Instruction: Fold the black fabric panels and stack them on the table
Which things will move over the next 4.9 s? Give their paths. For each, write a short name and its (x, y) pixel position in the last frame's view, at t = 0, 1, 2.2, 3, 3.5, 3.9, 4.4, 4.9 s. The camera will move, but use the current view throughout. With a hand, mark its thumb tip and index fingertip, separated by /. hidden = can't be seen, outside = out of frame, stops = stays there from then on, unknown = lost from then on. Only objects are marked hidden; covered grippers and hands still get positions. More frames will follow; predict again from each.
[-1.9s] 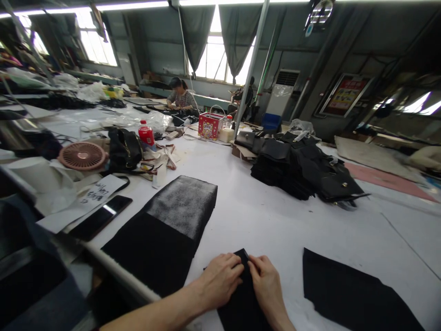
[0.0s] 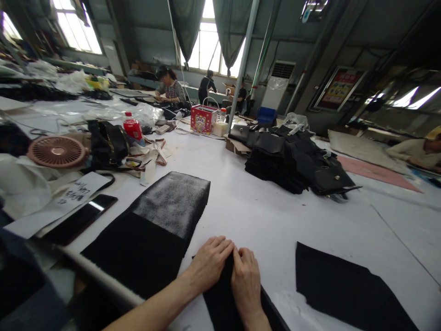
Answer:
black fabric panel: (230, 296) (250, 325) outside outside outside outside outside (383, 316)
left hand: (226, 257)/(236, 247) (231, 270)/(244, 257) (246, 299)/(268, 295) (261, 327)/(287, 324) outside (239, 295)/(263, 291) (263, 304)/(261, 302) (337, 274)/(338, 266)
right hand: (239, 260)/(233, 248) (261, 296)/(252, 277) outside/(274, 317) outside outside outside outside/(288, 322) (395, 295)/(378, 283)

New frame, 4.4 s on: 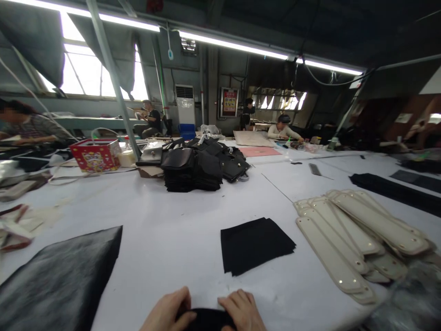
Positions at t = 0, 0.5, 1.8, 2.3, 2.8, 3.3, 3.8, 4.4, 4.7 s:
black fabric panel: (205, 322) (259, 250) (258, 240) stops
left hand: (188, 315)/(186, 315) (241, 236)/(241, 230) outside outside outside outside/(173, 325) outside/(170, 320) (151, 313)/(158, 292) (151, 312)/(156, 292)
right hand: (225, 330)/(220, 306) (269, 225)/(262, 224) (186, 277)/(182, 258) outside outside (163, 304)/(169, 309) (170, 294)/(167, 293) (165, 307)/(156, 295) (162, 309)/(152, 295)

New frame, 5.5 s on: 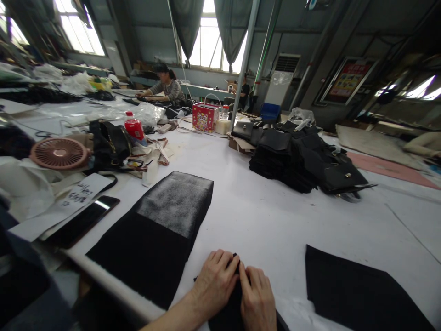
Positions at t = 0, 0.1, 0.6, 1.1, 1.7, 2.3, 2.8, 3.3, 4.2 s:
black fabric panel: (234, 306) (234, 308) outside outside outside outside outside outside outside
left hand: (235, 274)/(242, 261) (235, 274)/(241, 261) (231, 264)/(239, 257) (230, 271)/(240, 258) (235, 286)/(250, 271) (244, 298)/(263, 290) (249, 311)/(271, 305) outside/(283, 323) outside
right hand: (244, 281)/(238, 263) (244, 281)/(238, 264) (244, 273)/(235, 258) (254, 289)/(243, 270) (267, 312)/(256, 289) outside/(267, 309) outside/(280, 330) outside outside

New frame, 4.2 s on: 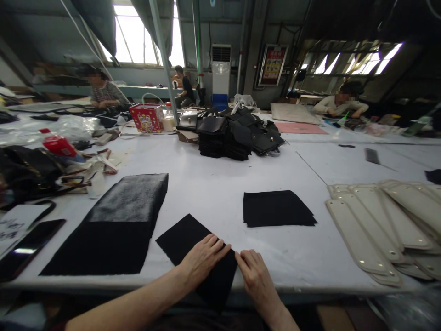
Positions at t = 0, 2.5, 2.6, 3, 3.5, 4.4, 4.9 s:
black fabric panel: (204, 257) (207, 191) stops
black fabric panel: (100, 247) (108, 248) (105, 250) (113, 247) (48, 265) (201, 247) (196, 246)
left hand: (220, 258)/(233, 247) (129, 238)/(129, 241) (125, 237)/(128, 241) (80, 232)/(91, 236) (42, 242)/(57, 239) (186, 231)/(192, 223) (183, 225)/(190, 221)

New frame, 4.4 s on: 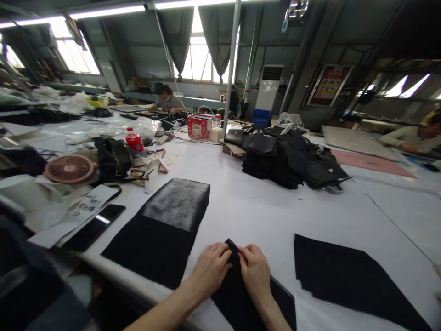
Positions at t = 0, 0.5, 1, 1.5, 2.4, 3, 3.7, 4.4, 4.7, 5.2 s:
black fabric panel: (241, 292) (234, 287) (232, 286) (231, 284) (226, 261) (234, 283) (239, 290) (242, 296) stops
left hand: (228, 265)/(235, 257) (226, 255)/(232, 252) (225, 255)/(234, 243) (225, 255)/(233, 243) (229, 247)/(233, 235) (227, 247)/(234, 238) (228, 258)/(241, 244) (235, 264)/(249, 255) (238, 271)/(254, 262) (245, 280)/(263, 274)

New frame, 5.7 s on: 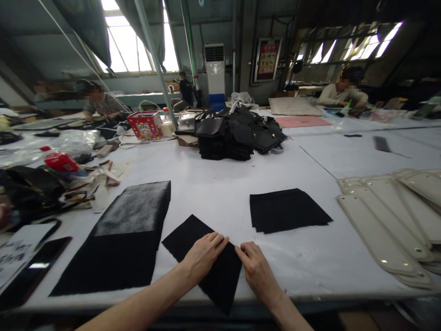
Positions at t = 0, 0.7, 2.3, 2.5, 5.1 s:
black fabric panel: (209, 258) (211, 257) (260, 222) (283, 211) (229, 201)
black fabric panel: (110, 262) (110, 262) hidden hidden (60, 278)
left hand: (216, 252)/(231, 240) (224, 260)/(241, 249) (248, 239)/(251, 234) (269, 222)/(270, 214) (100, 242)/(114, 242)
right hand: (243, 256)/(233, 248) (251, 265)/(241, 256) unknown

